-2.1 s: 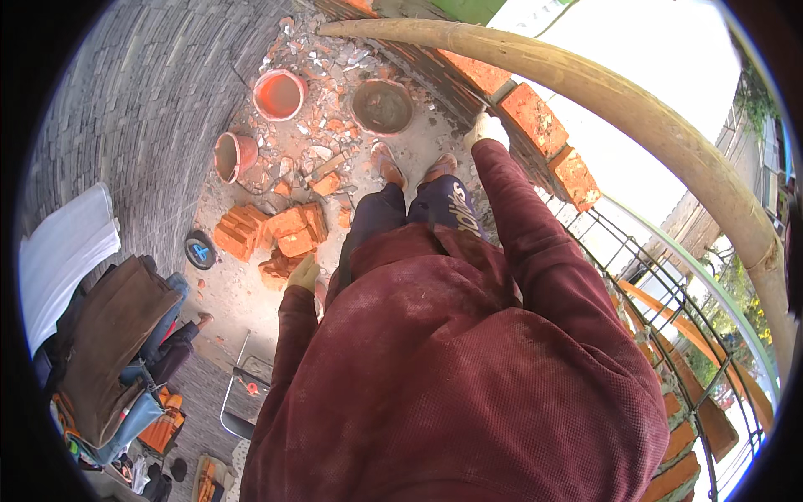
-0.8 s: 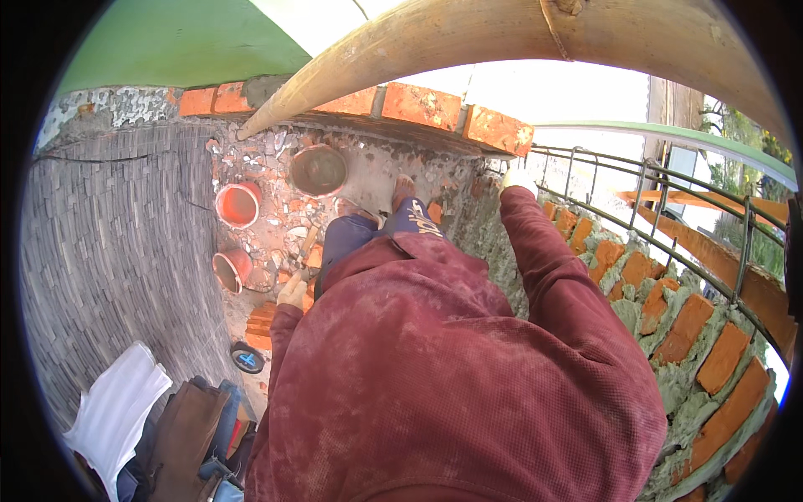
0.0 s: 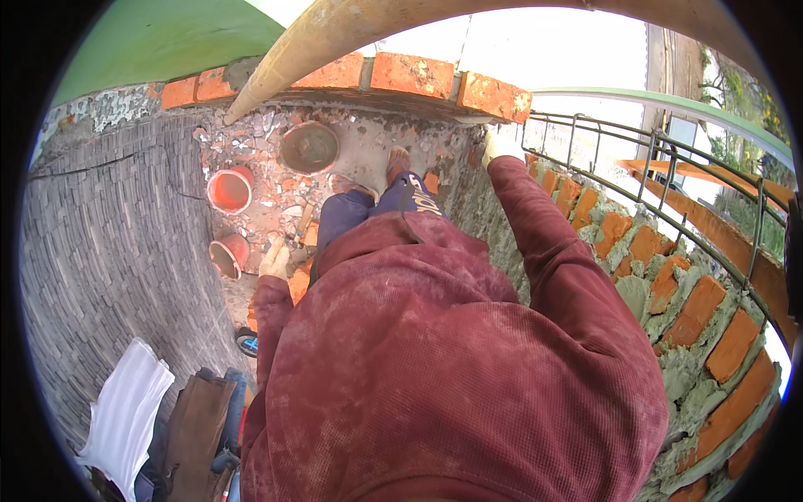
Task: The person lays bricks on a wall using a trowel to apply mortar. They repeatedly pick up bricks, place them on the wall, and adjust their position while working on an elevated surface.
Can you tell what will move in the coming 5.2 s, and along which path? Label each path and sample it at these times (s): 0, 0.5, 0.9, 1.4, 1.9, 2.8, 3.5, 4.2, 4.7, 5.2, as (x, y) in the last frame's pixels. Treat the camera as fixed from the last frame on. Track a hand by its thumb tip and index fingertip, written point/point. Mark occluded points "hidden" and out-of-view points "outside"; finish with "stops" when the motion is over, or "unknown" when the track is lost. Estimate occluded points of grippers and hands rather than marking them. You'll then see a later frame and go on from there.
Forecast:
metal trowel with wooden handle: (479, 122) (459, 114) (494, 125) (483, 131) (430, 116) (507, 101) (367, 130) (367, 127) (313, 143) (323, 154)
orange mortar bucket, smeared inside: (309, 147) (309, 147) (309, 147) (309, 147) (309, 147) (309, 147) (309, 147) (309, 147) (309, 147) (307, 164)
left hand: (283, 247)/(282, 237) (285, 265)/(282, 255) (286, 262)/(283, 252) (284, 257)/(281, 247) (305, 273)/(302, 264) (342, 339)/(341, 332) (336, 308)/(333, 302) (341, 269)/(335, 264) (298, 172)/(291, 176) (298, 169)/(300, 178)
right hand: (492, 148)/(492, 129) (471, 134)/(468, 125) (503, 145)/(509, 128) (496, 143)/(496, 121) (456, 149)/(455, 135) (522, 121)/(524, 108) (382, 146)/(387, 132) (382, 141)/(388, 133) (328, 145)/(327, 134) (342, 162)/(345, 152)

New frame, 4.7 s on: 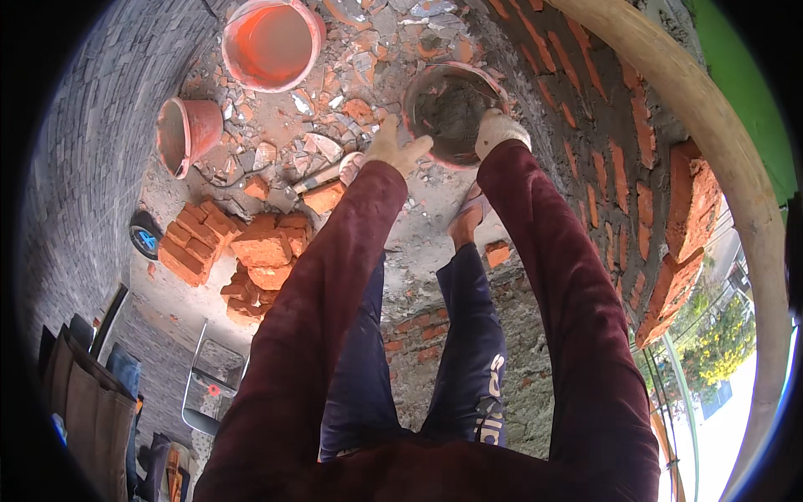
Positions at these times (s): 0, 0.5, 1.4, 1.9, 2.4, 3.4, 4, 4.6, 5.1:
metal trowel with wooden handle: (467, 110) (468, 141) (304, 33) (243, 131) (279, 293) outside (146, 480) hidden hidden
orange mortar bucket, smeared inside: (453, 113) (446, 137) (252, 133) (243, 162) (204, 343) hidden hidden hidden hidden
left hand: (428, 137)/(399, 119) (428, 130)/(413, 139) (241, 144)/(243, 166) (235, 179)/(232, 196) (196, 342)/(185, 355) unknown
right hand: (486, 140)/(494, 123) (485, 186)/(497, 176) (323, 34)/(336, 28) (284, 126)/(269, 113) (354, 325)/(370, 307) outside outside/(259, 496) unknown

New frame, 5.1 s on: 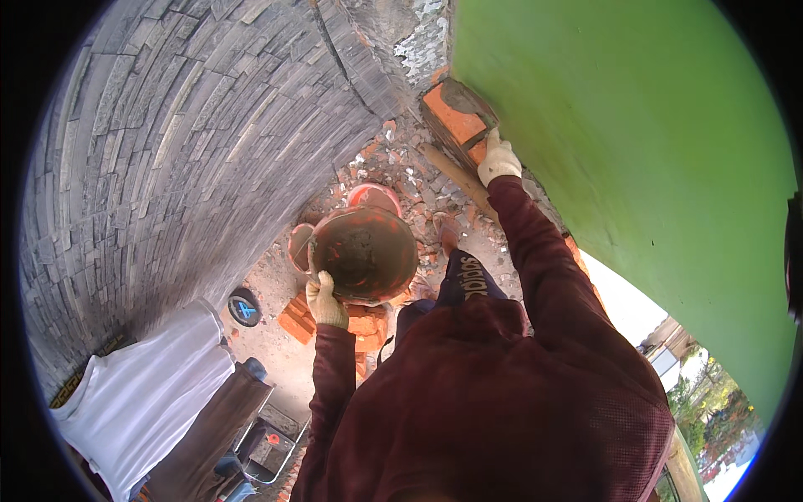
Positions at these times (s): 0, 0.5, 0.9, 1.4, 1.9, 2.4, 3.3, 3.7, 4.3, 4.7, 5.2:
metal trowel with wooden handle: (469, 107) (468, 105) (471, 106) (364, 244) (317, 292) (289, 291) (302, 252) (331, 249) (363, 248) (365, 242) (466, 176)
orange mortar bucket, smeared inside: (363, 255) (343, 295) (345, 269) (329, 258) (308, 311) (290, 306) (309, 278) (322, 268) (339, 246) (356, 228) (385, 188)
left hand: (323, 272)/(324, 280) (305, 318)/(306, 323) (305, 295)/(303, 285) (281, 263)/(285, 250) (249, 308)/(253, 303) (237, 315)/(237, 300) (257, 278)/(257, 263) (277, 262)/(276, 250) (299, 227)/(302, 226) (300, 222)/(304, 199) (336, 191)/(340, 184)
right hand: (491, 158)/(498, 127) (479, 145)/(489, 121) (485, 151)/(496, 125) (434, 266)/(417, 246) (383, 294)/(352, 274) (348, 299)/(320, 282) (363, 261)/(329, 237) (388, 281)/(378, 257) (403, 263)/(403, 259) (416, 268)/(403, 256) (503, 233)/(491, 216)

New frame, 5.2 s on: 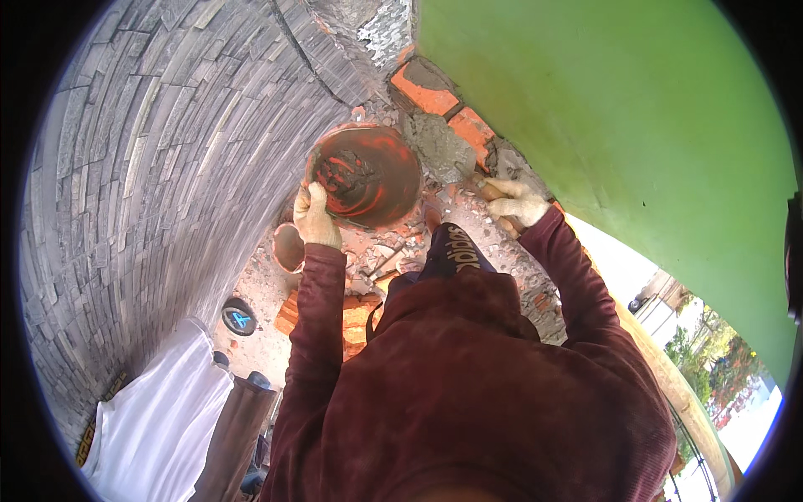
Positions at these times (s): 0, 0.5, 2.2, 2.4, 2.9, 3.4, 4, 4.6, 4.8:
metal trowel with wooden handle: (447, 153) (477, 114) (441, 85) (446, 141) (345, 264) (346, 304) (324, 276) (373, 297) (369, 301)
orange mortar bucket, smeared inside: (365, 174) (326, 233) (341, 253) (326, 255) (333, 278) (318, 312) (335, 322) (369, 331) (374, 325)
left hand: (315, 185)/(318, 177) (280, 254)/(285, 249) (301, 281)/(296, 265) (285, 267)/(279, 250) (259, 283)/(257, 261) (255, 318)/(248, 298) (285, 321)/(278, 299) (333, 317)/(333, 309) (321, 323)/(315, 296)
right hand: (491, 207)/(477, 191) (487, 157)/(496, 131) (457, 119)/(464, 95) (477, 196)/(479, 163) (413, 292)/(387, 266) (414, 318)/(386, 295) (383, 298)/(378, 278) (419, 308)/(416, 302) (424, 309)/(410, 299)

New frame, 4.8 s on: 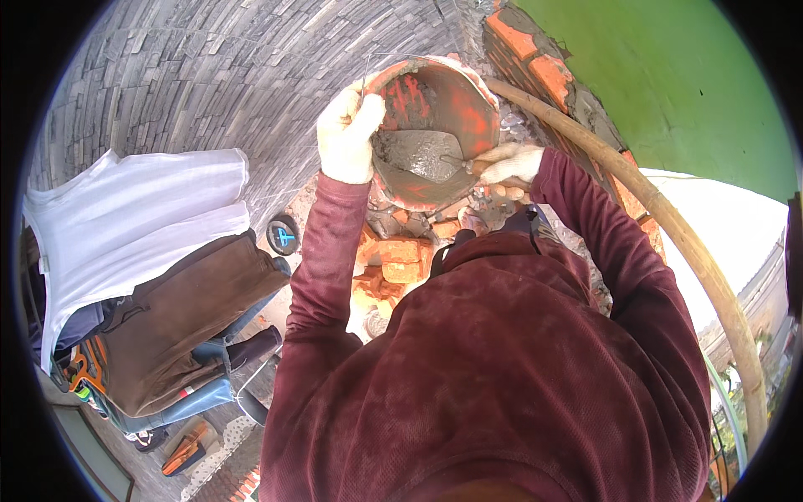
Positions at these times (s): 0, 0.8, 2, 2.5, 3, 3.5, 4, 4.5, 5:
metal trowel with wooden handle: (428, 156) (600, 84) (438, 119) (426, 125) (451, 167) (530, 34) (529, 66) (516, 186) (454, 180)
orange mortar bucket, smeared inside: (429, 133) (430, 157) (423, 101) (432, 120) (446, 143) (400, 190) (417, 245) (346, 197) (348, 165)
left hand: (376, 100)/(380, 83) (386, 144)/(390, 134) (339, 95)/(338, 82) (384, 102)/(378, 88) (396, 114)/(398, 105) (361, 201)/(362, 195) (384, 266)/(389, 263) (342, 224)/(348, 218) (502, 337)/(508, 343)
right hand: (484, 175)/(471, 173) (606, 117)/(611, 105) (506, 160)/(480, 127) (474, 164)/(471, 155) (512, 182)/(490, 183) (549, 59)/(545, 62) (538, 88)/(537, 89) (537, 202)/(542, 206) (486, 187)/(489, 186)

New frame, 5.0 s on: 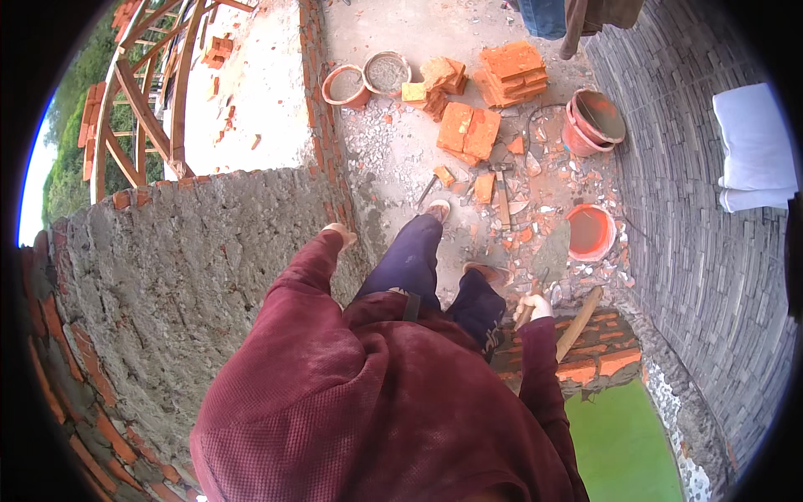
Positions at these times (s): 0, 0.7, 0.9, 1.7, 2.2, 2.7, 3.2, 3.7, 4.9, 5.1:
metal trowel with wooden handle: (547, 264) (494, 246) (478, 236) (452, 281) (489, 317) (482, 329) (527, 292) (512, 272) (556, 370) (561, 401)
orange mortar bucket, full: (386, 73) (386, 73) (386, 73) (362, 88) (459, 180) (532, 261) (526, 266) stops
left hand: (354, 238)/(343, 239) (374, 92)/(370, 88) (388, 75)/(374, 65) (371, 87)/(364, 100) (443, 154)/(432, 161) (533, 254)/(526, 253) (519, 236)/(512, 239) (416, 254)/(428, 240) (451, 228)/(461, 216) (461, 205)/(465, 189)
right hand: (529, 295)/(527, 295) (471, 268)/(472, 274) (446, 260)/(454, 267) (415, 297)/(417, 302) (457, 327)/(456, 331) (460, 341)/(462, 343) (507, 314)/(511, 312) (492, 279)/(494, 280) (517, 369)/(522, 369) (535, 398)/(540, 403)

